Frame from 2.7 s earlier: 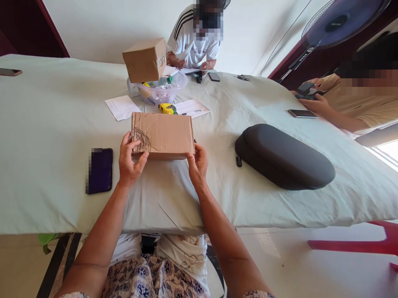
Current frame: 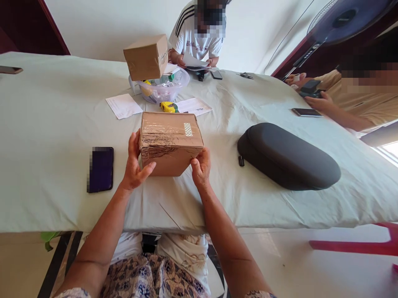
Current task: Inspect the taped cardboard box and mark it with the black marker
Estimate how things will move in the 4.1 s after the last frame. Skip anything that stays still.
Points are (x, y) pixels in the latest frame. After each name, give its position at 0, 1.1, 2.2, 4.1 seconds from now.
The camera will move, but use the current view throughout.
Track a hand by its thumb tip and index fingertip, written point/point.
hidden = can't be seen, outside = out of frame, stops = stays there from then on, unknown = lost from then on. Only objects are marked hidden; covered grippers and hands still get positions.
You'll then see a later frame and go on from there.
left hand: (154, 165)/(133, 133) (151, 154)/(144, 132) (165, 161)/(141, 133) (161, 163)/(142, 139)
right hand: (193, 159)/(192, 146) (195, 158)/(188, 151) (194, 156)/(190, 155) (171, 174)/(173, 174)

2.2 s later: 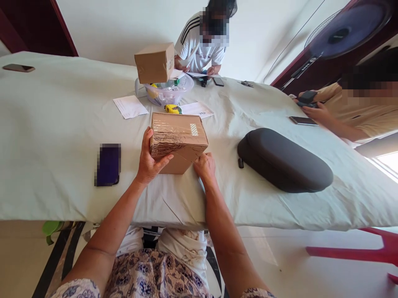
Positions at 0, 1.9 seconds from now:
right hand: (196, 156)/(193, 155) (181, 166)/(182, 166)

